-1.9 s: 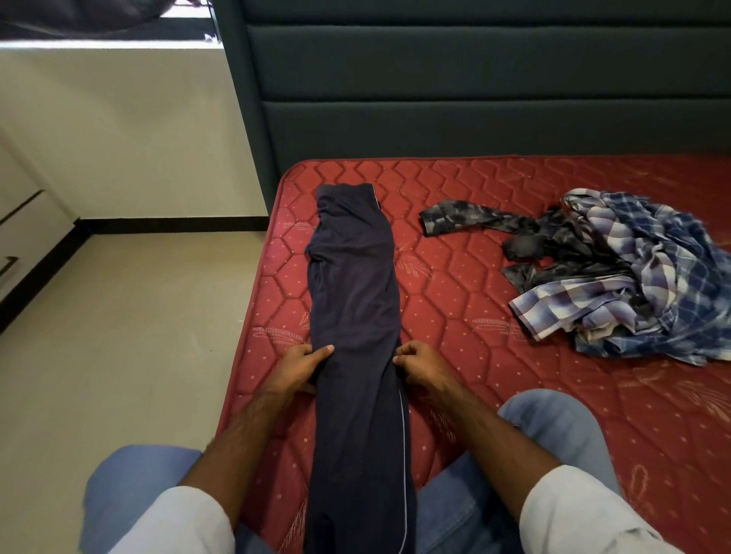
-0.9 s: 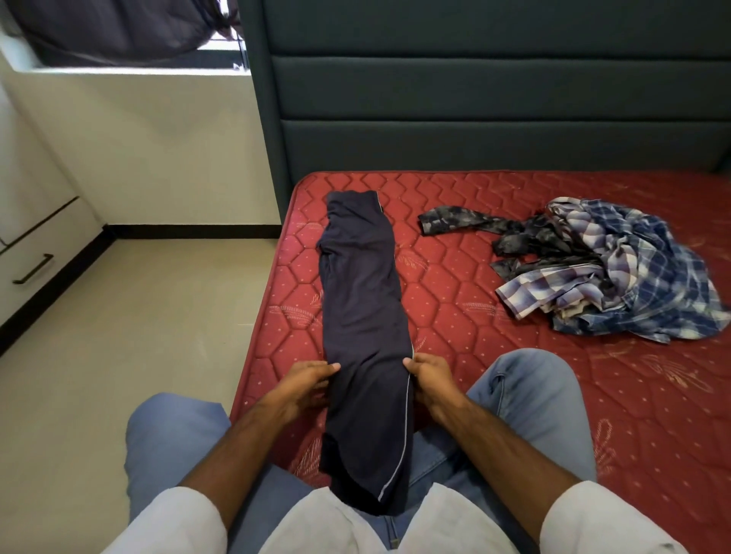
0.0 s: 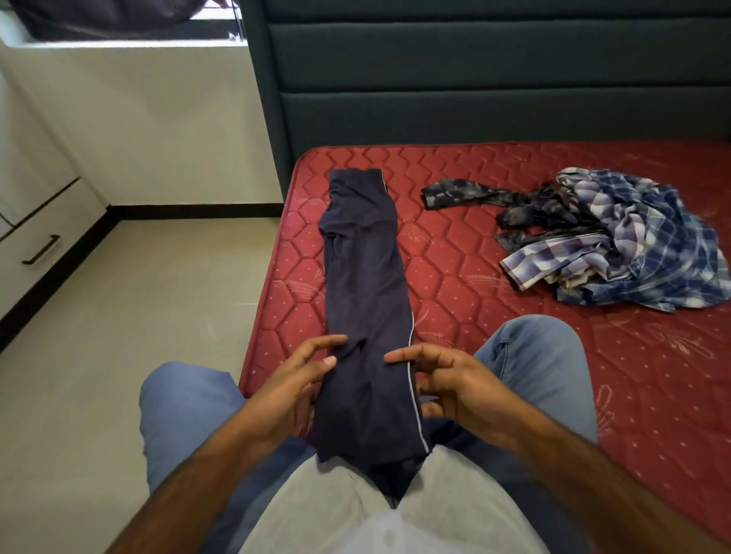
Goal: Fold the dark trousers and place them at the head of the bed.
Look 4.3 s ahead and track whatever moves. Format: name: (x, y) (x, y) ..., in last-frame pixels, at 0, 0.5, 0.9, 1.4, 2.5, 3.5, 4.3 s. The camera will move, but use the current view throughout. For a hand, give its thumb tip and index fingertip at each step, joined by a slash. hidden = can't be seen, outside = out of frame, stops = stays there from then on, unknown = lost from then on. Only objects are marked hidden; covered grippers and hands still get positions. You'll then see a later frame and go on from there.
dark navy trousers: (368, 303) (364, 310) (364, 303) (364, 269) (363, 249) (362, 244) (360, 263)
left hand: (336, 362)/(348, 340) (301, 436)/(343, 385) (313, 402)/(343, 378) (334, 363)/(353, 364) (352, 271)/(336, 247) (339, 322)/(350, 306) (317, 250)/(332, 243)
right hand: (417, 390)/(386, 366) (423, 394)/(408, 362) (424, 386)/(412, 381) (400, 351)/(385, 347) (381, 246)/(386, 234) (390, 322)/(369, 300) (396, 246)/(378, 242)

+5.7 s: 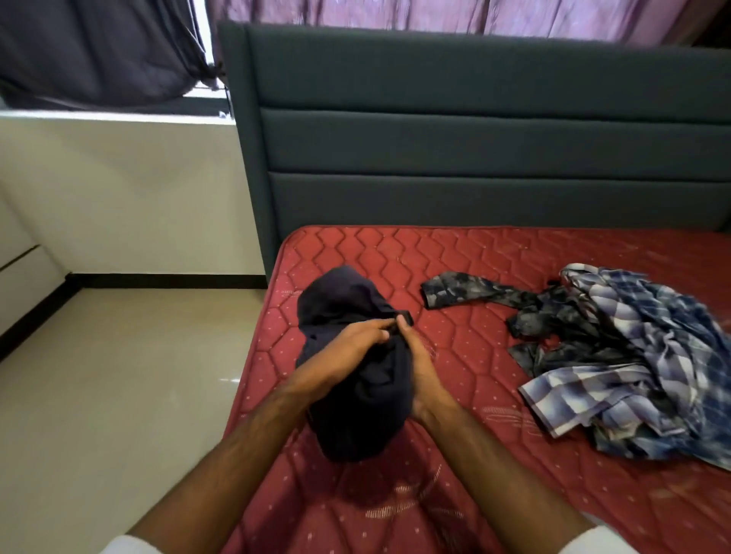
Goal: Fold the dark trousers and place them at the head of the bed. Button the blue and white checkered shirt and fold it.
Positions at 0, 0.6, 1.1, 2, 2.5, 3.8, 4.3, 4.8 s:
dark navy trousers: (356, 371) (370, 430) (354, 307) (327, 250) stops
blue and white checkered shirt: (691, 343) (691, 343) (691, 343) (691, 343) (691, 343) (691, 343) (694, 368) (702, 385)
purple and white plaid shirt: (640, 377) (640, 377) (640, 377) (640, 377) (640, 377) (704, 394) (683, 385) (727, 391)
left hand: (385, 343)/(398, 322) (340, 412)/(322, 434) (339, 271)/(339, 276) (307, 260)/(296, 248) (354, 390)/(345, 369) (632, 406)/(627, 383) (642, 430)/(640, 401) (679, 373)/(678, 381)
right hand: (376, 324)/(364, 332) (385, 411)/(386, 411) (366, 280)/(365, 280) (351, 257)/(353, 251) (396, 365)/(401, 344) (680, 403)/(673, 399) (702, 370)/(694, 375) outside

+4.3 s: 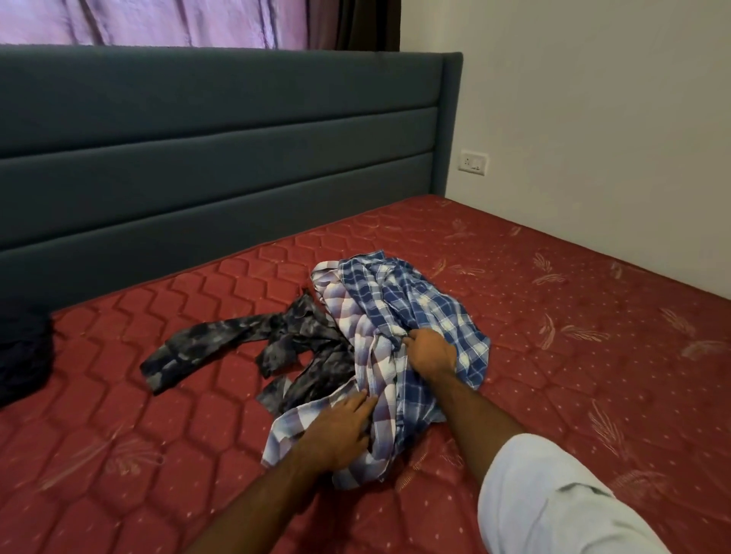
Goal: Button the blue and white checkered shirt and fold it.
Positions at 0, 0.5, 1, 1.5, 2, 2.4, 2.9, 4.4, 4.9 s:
blue and white checkered shirt: (428, 320) (419, 345) (415, 449) (408, 452) (374, 515) (395, 505) (370, 484) hidden outside
purple and white plaid shirt: (365, 383) (350, 404) (329, 403) stops
left hand: (367, 433)/(373, 393) (356, 374)/(366, 377) (368, 447)/(365, 413) (354, 377)/(351, 368) (346, 449)/(335, 448) (272, 544)/(266, 513) outside/(206, 549) unknown
right hand: (407, 336)/(407, 342) (423, 281)/(413, 283) (436, 407)/(444, 393) (415, 382)/(413, 367) (386, 466)/(372, 456) (311, 493)/(302, 446) (275, 391)/(275, 402) unknown

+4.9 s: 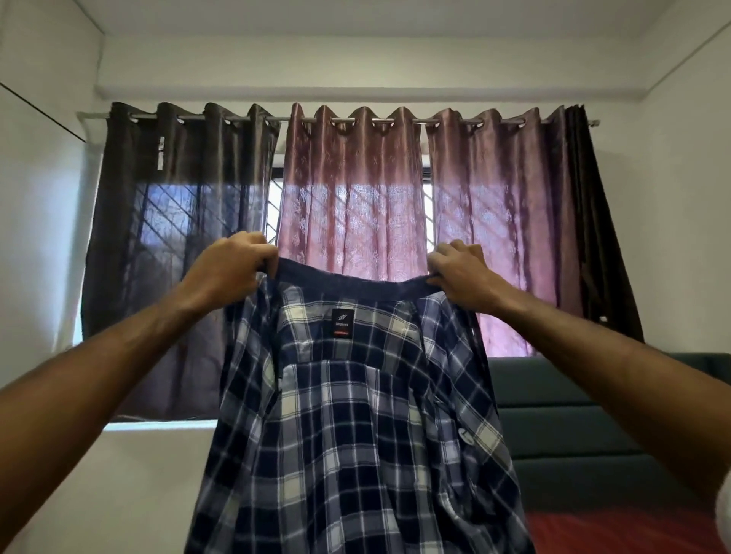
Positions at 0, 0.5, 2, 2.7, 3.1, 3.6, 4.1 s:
blue and white checkered shirt: (354, 428) (351, 447) (365, 478) (362, 461) (362, 462) (391, 463) (433, 442)
left hand: (251, 269)/(271, 271) (266, 311)/(288, 317) (328, 331)/(317, 333) (340, 315)/(339, 314) (349, 306)/(350, 308) (362, 338)/(373, 293) (381, 311)/(374, 318)
right hand: (430, 281)/(438, 279) (420, 304)/(413, 300) (396, 347)/(388, 348) (372, 328)/(363, 289) (368, 333)/(375, 318) (402, 312)/(395, 309) (479, 281)/(470, 275)

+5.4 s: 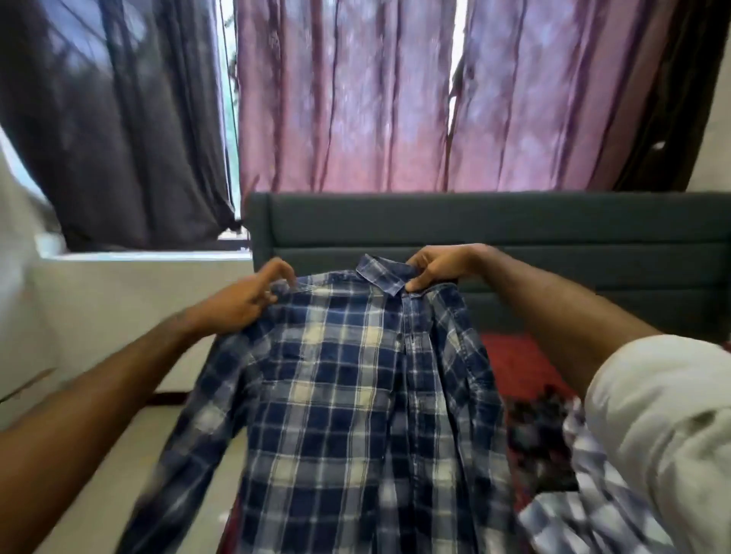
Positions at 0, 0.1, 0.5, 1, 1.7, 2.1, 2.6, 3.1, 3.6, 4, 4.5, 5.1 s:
blue and white checkered shirt: (354, 417) (345, 452) (349, 472) (371, 513) (391, 508) (384, 510) (363, 526) (379, 507) (377, 514) (381, 514) (377, 537) (360, 516)
left hand: (273, 297)/(293, 280) (262, 355)/(290, 356) (303, 380)/(305, 369) (376, 442)/(378, 423) (381, 449)/(380, 427) (380, 451)/(379, 428) (388, 517)/(383, 484) outside/(393, 538) outside outside outside outside
right hand: (415, 289)/(416, 290) (389, 333)/(389, 330) (372, 359)/(367, 354) (427, 426)/(432, 413) (489, 414)/(491, 423) (507, 418)/(515, 416) outside (589, 492)/(580, 491) outside outside outside outside

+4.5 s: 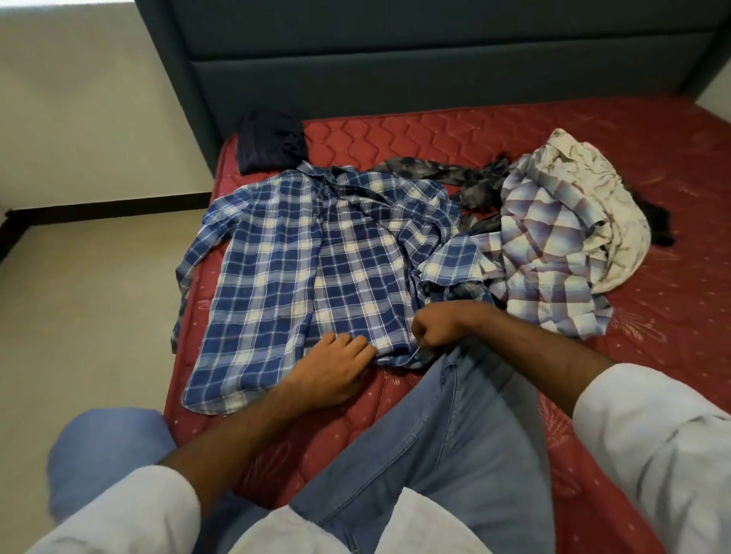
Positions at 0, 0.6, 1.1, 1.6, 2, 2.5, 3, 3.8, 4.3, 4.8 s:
blue and white checkered shirt: (326, 274) (314, 265) (329, 278) (338, 281) (332, 280) (333, 275) (328, 285) (346, 292) (337, 300) (335, 296)
left hand: (367, 378)/(365, 357) (372, 342)/(371, 334) (393, 355)/(395, 342) (371, 395)/(370, 385) (274, 384)/(282, 355) (276, 386)/(281, 376) (300, 386)/(299, 369) (221, 384)/(194, 361) (170, 365)/(167, 364) (195, 394)/(215, 367)
right hand: (424, 345)/(430, 348) (417, 348)/(414, 351) (454, 366)/(454, 359) (394, 414)/(386, 382) (394, 365)/(393, 356) (369, 377)/(372, 371) (360, 422)/(360, 417) (269, 410)/(261, 397) (236, 426)/(214, 413) (213, 376)/(229, 353)

